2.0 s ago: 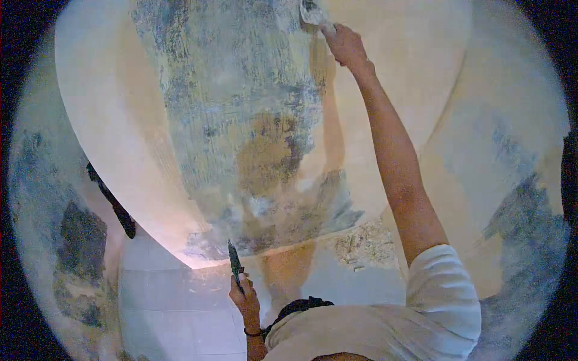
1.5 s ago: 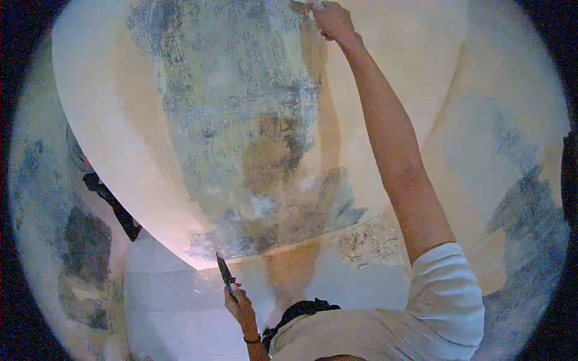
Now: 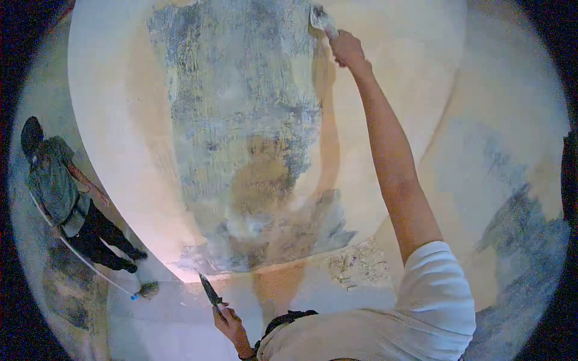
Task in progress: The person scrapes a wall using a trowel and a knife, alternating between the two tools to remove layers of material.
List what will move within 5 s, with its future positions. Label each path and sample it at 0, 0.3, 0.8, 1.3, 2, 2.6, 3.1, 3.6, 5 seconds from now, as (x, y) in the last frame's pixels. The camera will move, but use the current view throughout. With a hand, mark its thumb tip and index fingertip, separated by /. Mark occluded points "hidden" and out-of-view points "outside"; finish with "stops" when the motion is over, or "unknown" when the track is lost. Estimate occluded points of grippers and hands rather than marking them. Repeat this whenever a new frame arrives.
plaster-crusted metal trowel: (323, 23) (321, 14) (323, 12) (315, 6) (307, 1) (306, 3) hidden hidden hidden
dark pointed knife: (210, 292) (210, 287) (222, 285) (234, 273) (235, 273) (236, 273) (224, 279) stops
left hand: (221, 303)/(228, 307) (219, 298)/(226, 300) (230, 296)/(236, 298) (239, 284)/(245, 287) (240, 285)/(247, 289) (241, 284)/(246, 287) (230, 289)/(237, 292) (233, 289)/(240, 291) (235, 292)/(241, 295)
right hand: (323, 29)/(331, 43) (321, 27)/(327, 24) (322, 22)/(328, 27) (333, 0)/outside (311, 14)/(313, 5) (304, 8)/(309, 6) (321, 5)/outside outside outside

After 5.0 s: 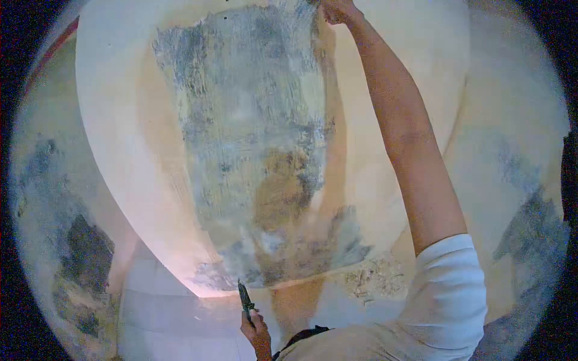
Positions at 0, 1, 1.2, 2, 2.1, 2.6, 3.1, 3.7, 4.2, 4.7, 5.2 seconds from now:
plaster-crusted metal trowel: hidden (312, 6) hidden hidden hidden (314, 6) (290, 48) (294, 35) (298, 26) hidden hidden
dark pointed knife: (246, 301) (251, 298) (254, 294) (251, 297) (250, 297) (252, 297) (257, 299) (251, 301) stops
right hand: (317, 8)/(318, 6) (316, 23)/(315, 13) outside/(314, 3) (307, 4)/(314, 1) (314, 8)/outside (316, 5)/(322, 8) (294, 67)/(299, 54) (290, 39)/(296, 39) (297, 35)/(301, 23) (296, 25)/(303, 27) (292, 14)/(296, 11)

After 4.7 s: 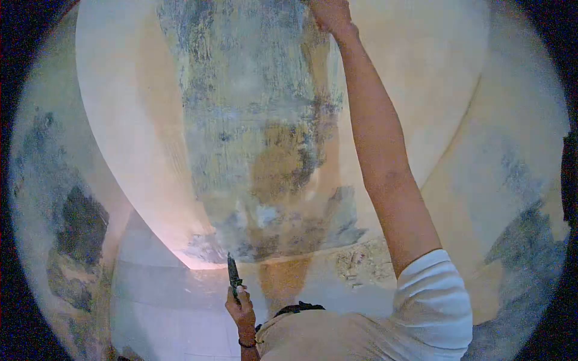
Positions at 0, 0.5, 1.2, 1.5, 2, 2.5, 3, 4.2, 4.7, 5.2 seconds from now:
plaster-crusted metal trowel: hidden hidden hidden hidden hidden (303, 275) (279, 270) (227, 247) (222, 264) (245, 316)
dark pointed knife: (233, 275) (232, 277) (229, 275) (229, 278) (238, 272) (268, 276) (241, 280) (160, 253) (159, 248) (115, 264)
left hand: (239, 287)/(245, 290) (236, 289)/(242, 293) (236, 288)/(242, 291) (237, 289)/(244, 292) (243, 286)/(249, 289) (270, 288)/(273, 291) (248, 291)/(252, 298) (168, 264)/(170, 263) (165, 257)/(166, 254) (129, 267)/(116, 256)
right hand: outside outside outside outside (290, 223)/(294, 208) (303, 300)/(305, 293) (281, 286)/(282, 276) (242, 270)/(240, 256) (237, 282)/(236, 272) (252, 339)/(259, 329)

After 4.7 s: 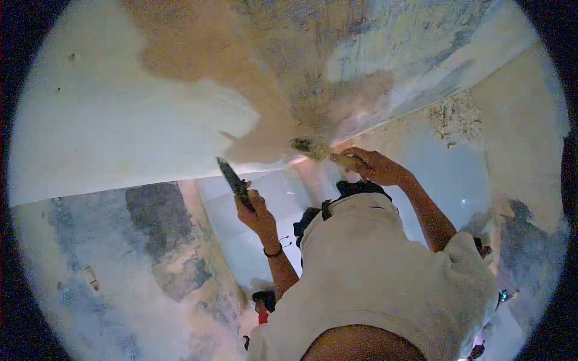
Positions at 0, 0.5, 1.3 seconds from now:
plaster-crusted metal trowel: (321, 152) (366, 202) (370, 187)
dark pointed knife: (236, 183) (201, 254) (213, 213)
left hand: (249, 189)/(249, 182) (219, 242)/(196, 243) (222, 202)/(193, 216)
right hand: (349, 166)/(342, 154) (381, 227)/(383, 210) (375, 209)/(382, 205)

